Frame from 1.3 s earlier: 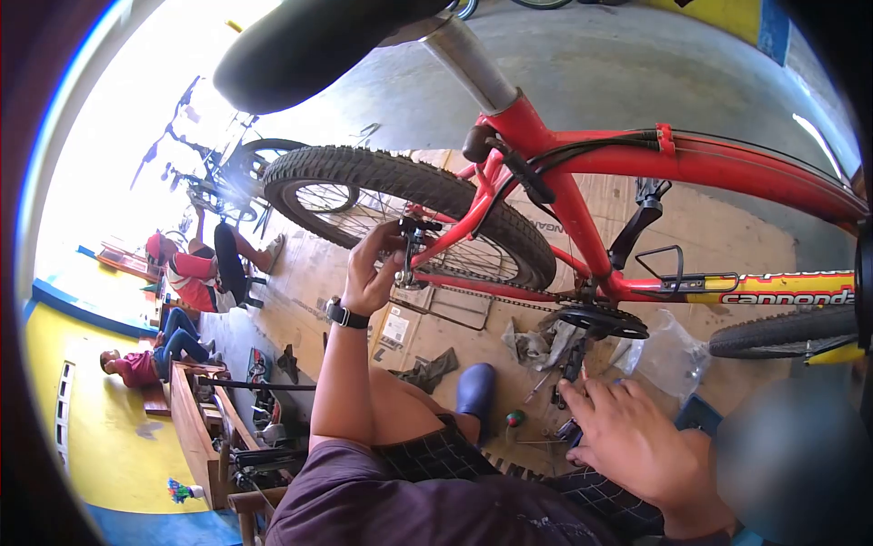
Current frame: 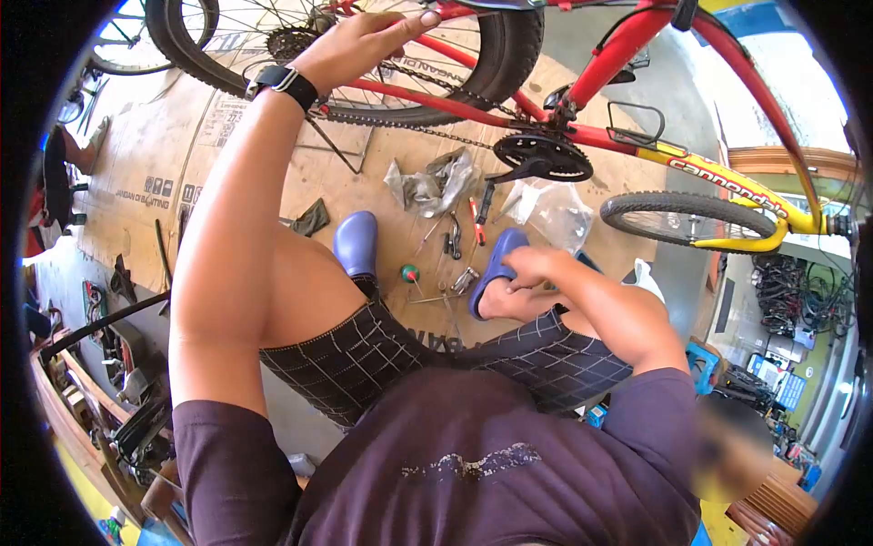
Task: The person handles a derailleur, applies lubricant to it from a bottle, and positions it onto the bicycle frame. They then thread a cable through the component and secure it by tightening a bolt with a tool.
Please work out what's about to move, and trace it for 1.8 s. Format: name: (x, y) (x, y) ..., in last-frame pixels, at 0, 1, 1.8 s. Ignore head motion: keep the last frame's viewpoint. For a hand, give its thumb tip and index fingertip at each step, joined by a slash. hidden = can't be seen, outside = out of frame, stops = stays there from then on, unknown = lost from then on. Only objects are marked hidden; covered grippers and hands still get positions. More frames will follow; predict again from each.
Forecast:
crumpled grey rag: (431, 184) (422, 211) (488, 359)
right hand: (511, 293)/(506, 265) (442, 210)/(459, 207) (602, 215)/(619, 177)

